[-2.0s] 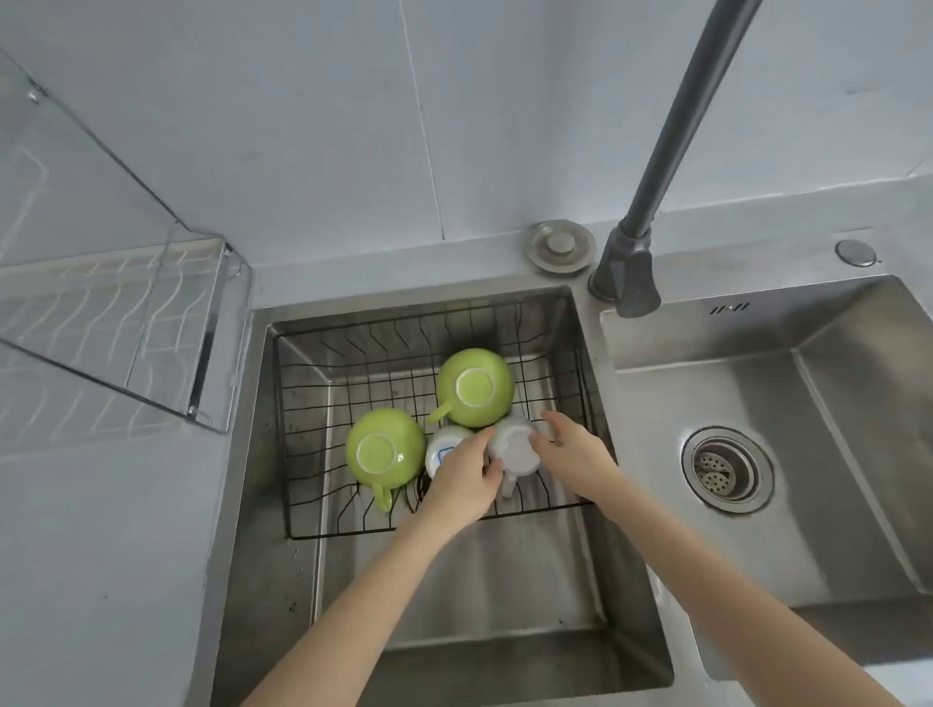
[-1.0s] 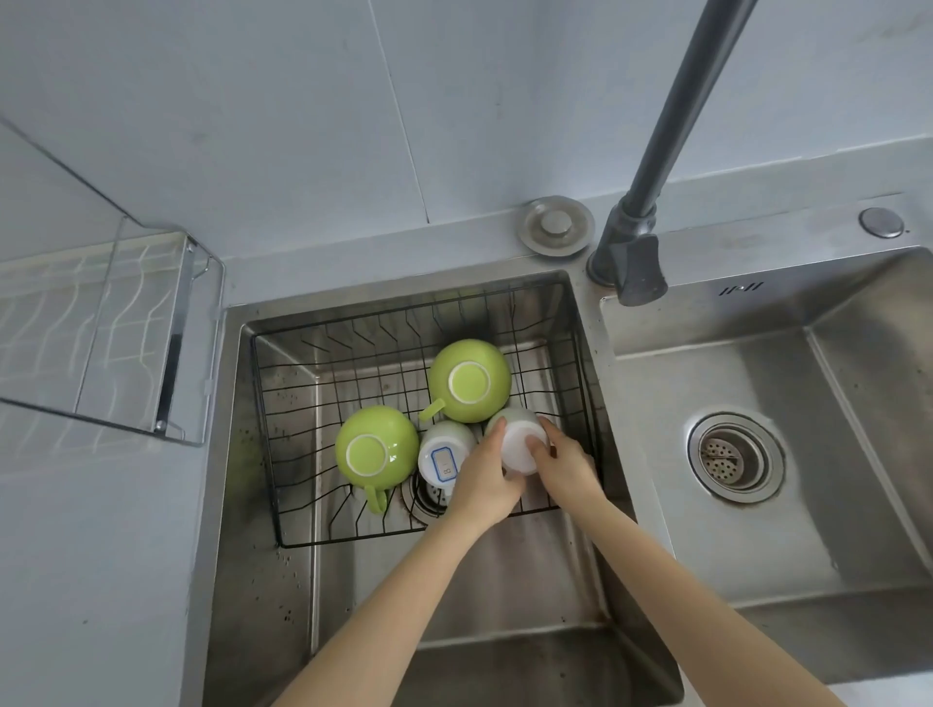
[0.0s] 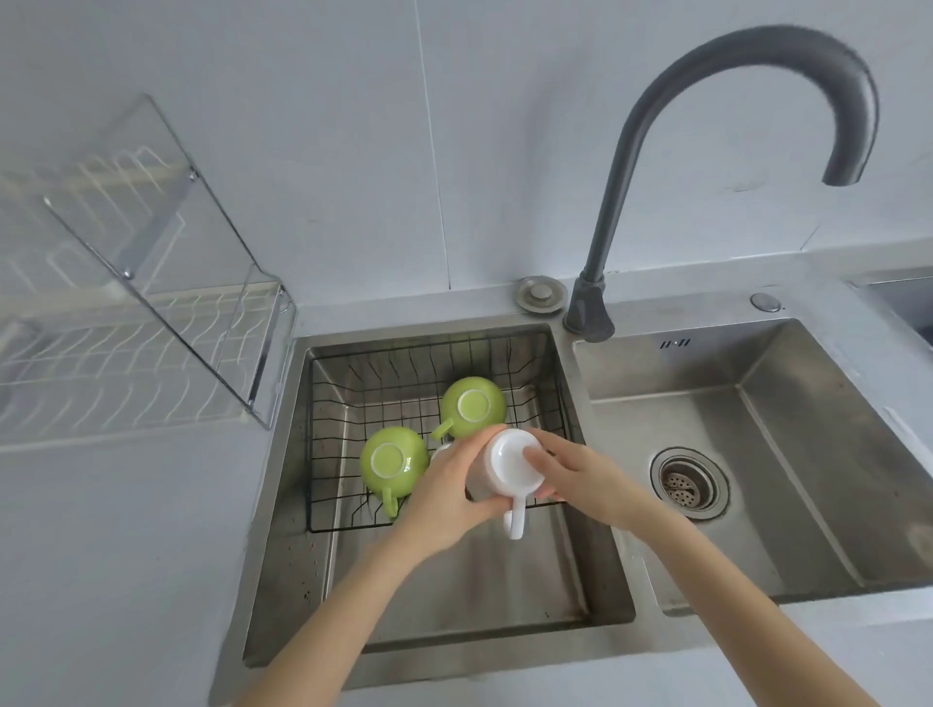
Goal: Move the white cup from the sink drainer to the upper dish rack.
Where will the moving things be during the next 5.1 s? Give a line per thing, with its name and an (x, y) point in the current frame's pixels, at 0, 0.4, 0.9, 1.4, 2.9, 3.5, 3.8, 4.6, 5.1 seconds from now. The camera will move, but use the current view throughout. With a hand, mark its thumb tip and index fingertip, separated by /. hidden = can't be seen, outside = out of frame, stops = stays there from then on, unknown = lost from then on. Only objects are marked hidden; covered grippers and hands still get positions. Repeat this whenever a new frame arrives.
plain white cup: (506, 466) (469, 466) (316, 440) outside (100, 240) (118, 239) (113, 236) (100, 233) (100, 233)
left hand: (517, 497)/(508, 425) (475, 497)/(456, 417) (301, 482)/(269, 399) outside (37, 241)/(42, 181) (49, 238)/(54, 175) (18, 223)/(22, 156) (68, 177)/(73, 90) (331, 292)/(328, 234)
right hand: (523, 445)/(507, 431) (493, 489)/(487, 442) (314, 473)/(309, 420) outside (46, 235)/(54, 184) (70, 230)/(79, 180) (63, 201)/(56, 163) (184, 225)/(170, 106) (416, 314)/(418, 246)

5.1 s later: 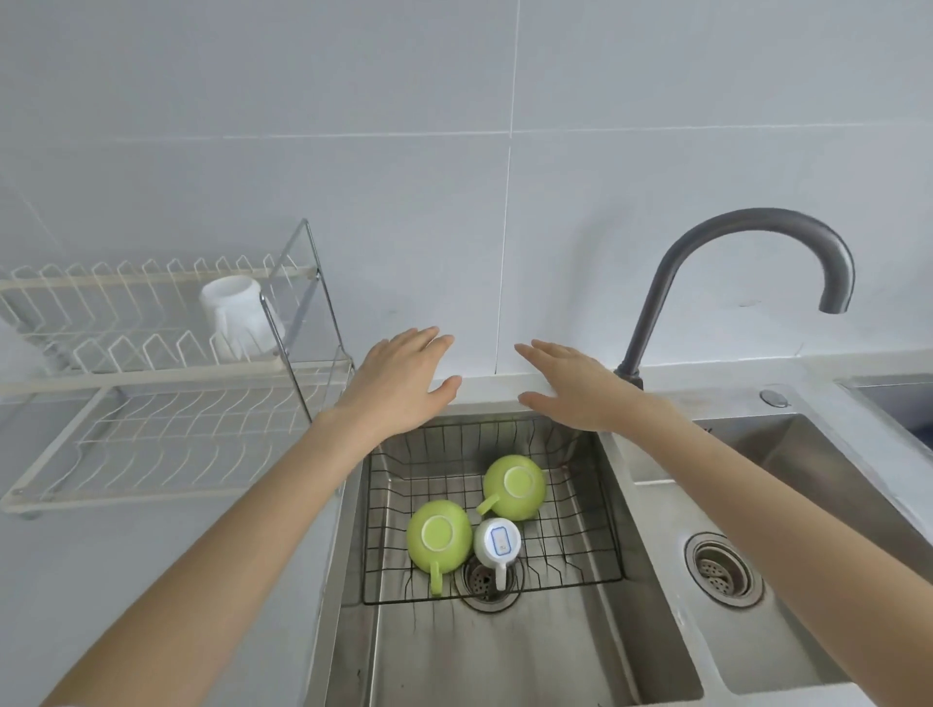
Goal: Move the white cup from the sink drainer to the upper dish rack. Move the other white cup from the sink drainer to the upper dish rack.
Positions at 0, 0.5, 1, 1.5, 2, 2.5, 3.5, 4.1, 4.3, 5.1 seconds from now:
white cup with blue sticker: (497, 542) (497, 542) (497, 542) (499, 540) (504, 533) (517, 516) (397, 500) (161, 469) (90, 433) (55, 277)
left hand: (459, 374)/(451, 330) (495, 449)/(480, 425) (495, 523)/(480, 510) (493, 539)/(481, 524) (497, 549)/(489, 515) (523, 538)/(504, 489) (391, 537)/(379, 475) (99, 501)/(126, 441) (19, 458)/(51, 404) (27, 274)/(45, 246)
right hand: (518, 395)/(515, 342) (534, 454)/(531, 424) (516, 508)/(518, 504) (507, 526)/(510, 515) (517, 514)/(512, 508) (530, 497)/(520, 502) (414, 520)/(416, 461) (172, 484)/(196, 428) (109, 442)/(132, 392) (53, 280)/(85, 255)

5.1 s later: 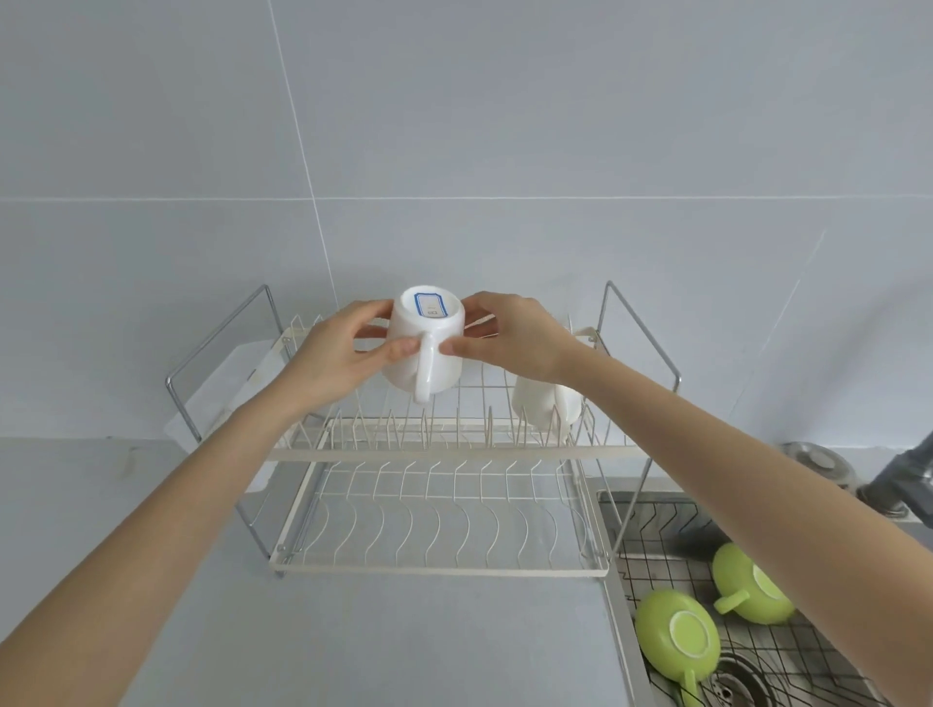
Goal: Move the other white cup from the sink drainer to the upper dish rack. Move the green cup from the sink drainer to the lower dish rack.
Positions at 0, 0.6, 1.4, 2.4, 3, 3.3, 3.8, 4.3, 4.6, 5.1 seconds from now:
white cup with blue sticker: (424, 338) (415, 376) stops
round green cup: (676, 636) (676, 636) (676, 636) (676, 636) (676, 636) (676, 636) (676, 636) (676, 628) (673, 631) (702, 619)
left hand: (417, 337)/(416, 306) (411, 378)/(415, 356) (398, 373)/(389, 329) (707, 467)/(676, 402) (810, 551)/(756, 487) (781, 580)/(725, 528) (719, 618)/(683, 598) (688, 624)/(659, 608) (684, 622)/(642, 605) (711, 608)/(677, 591)
right hand: (442, 345)/(447, 316) (426, 382)/(433, 358) (434, 382)/(449, 345) (756, 464)/(734, 382) (863, 552)/(819, 485) (831, 575)/(794, 525) (768, 607)/(745, 585) (711, 621)/(703, 600) (705, 622)/(701, 599) (740, 612)/(731, 588)

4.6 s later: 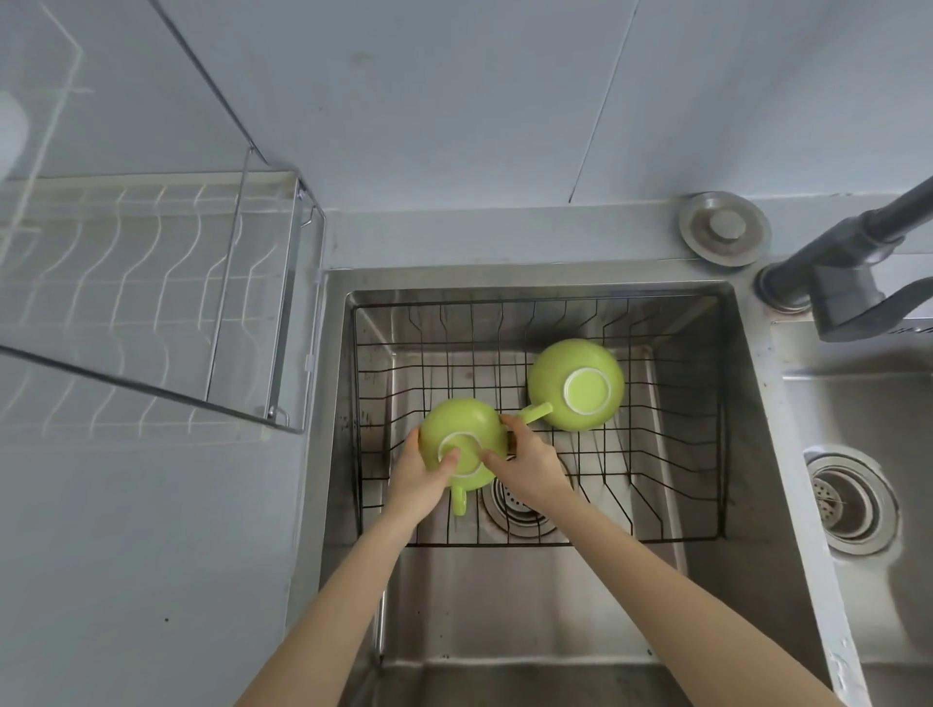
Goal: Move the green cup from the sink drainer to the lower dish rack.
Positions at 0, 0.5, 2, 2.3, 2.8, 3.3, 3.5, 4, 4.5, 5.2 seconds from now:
round green cup: (464, 443) (473, 449) (91, 544) (76, 468) (143, 337) (156, 322) (167, 317) (172, 317) stops
left hand: (458, 447)/(428, 421) (459, 455)/(439, 425) outside outside (83, 376)/(69, 290) (101, 357)/(83, 273) (112, 350)/(99, 265) (106, 362)/(71, 261) (37, 485)/(45, 388) (258, 610)/(274, 501)
right hand: (481, 448)/(501, 413) (496, 458)/(515, 417) (56, 652)/(138, 500) (37, 540)/(121, 415) (103, 367)/(160, 285) (120, 362)/(167, 274) (130, 363)/(181, 268) (149, 362)/(193, 272) (121, 502)/(156, 396) (375, 609)/(413, 506)

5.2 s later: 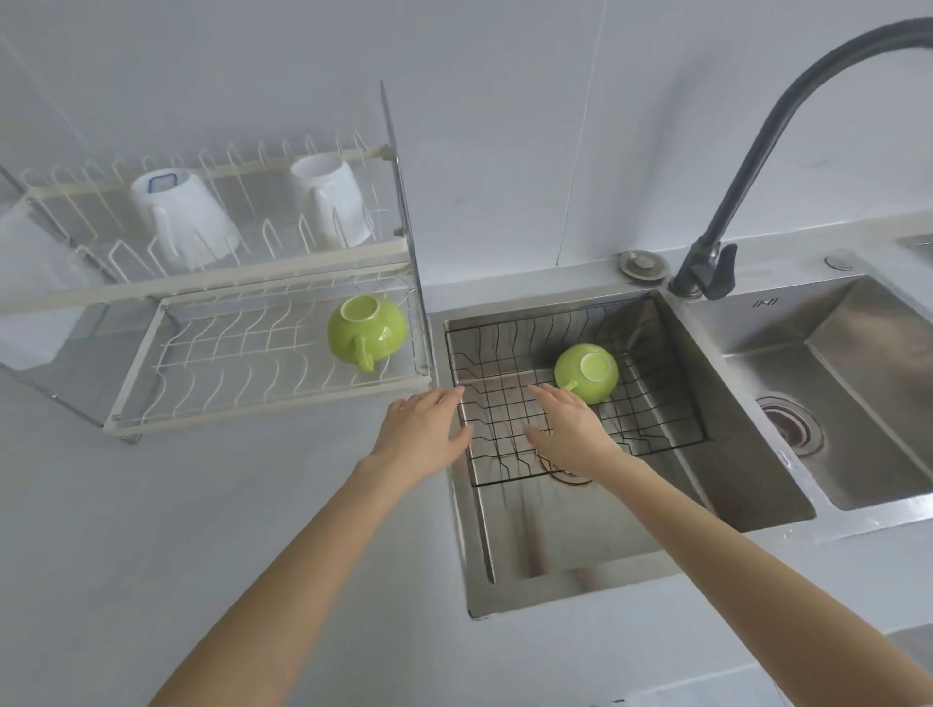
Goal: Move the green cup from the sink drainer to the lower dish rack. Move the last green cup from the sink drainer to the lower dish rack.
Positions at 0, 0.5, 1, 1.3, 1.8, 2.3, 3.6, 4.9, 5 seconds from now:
round green cup: (586, 373) (586, 373) (586, 373) (586, 373) (590, 370) (590, 372) (556, 401) (271, 373) (263, 362)
left hand: (470, 419)/(462, 378) (593, 405)/(567, 365) (618, 376)/(589, 348) (612, 374)/(584, 356) (591, 357)/(563, 350) (593, 360)/(567, 351) (556, 435)/(517, 381) (248, 398)/(227, 349) (242, 385)/(222, 339)
right hand: (524, 425)/(529, 380) (631, 407)/(633, 370) (646, 379)/(648, 358) (634, 372)/(632, 363) (613, 367)/(616, 369) (615, 368)/(615, 372) (573, 441)/(586, 365) (267, 390)/(294, 329) (262, 377)/(287, 319)

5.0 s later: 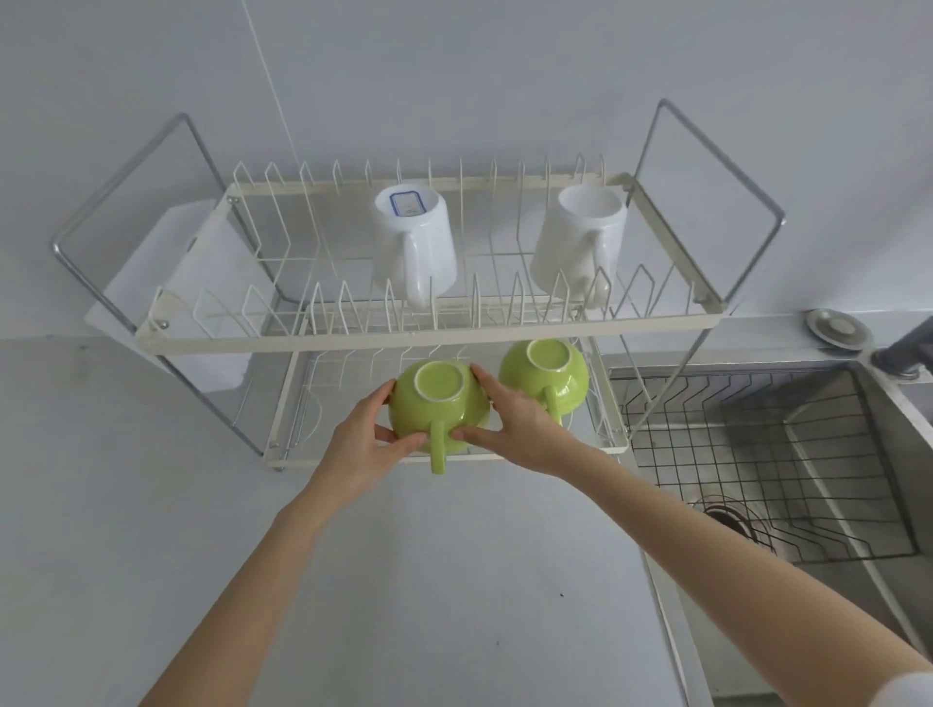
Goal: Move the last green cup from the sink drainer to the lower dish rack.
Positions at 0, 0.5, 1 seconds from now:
round green cup: (439, 405) (420, 387) (416, 387)
left hand: (428, 435)/(400, 374) (411, 409)/(384, 359) (403, 406)/(378, 360)
right hand: (453, 431)/(472, 360) (430, 410)/(449, 356) (424, 406)/(448, 354)

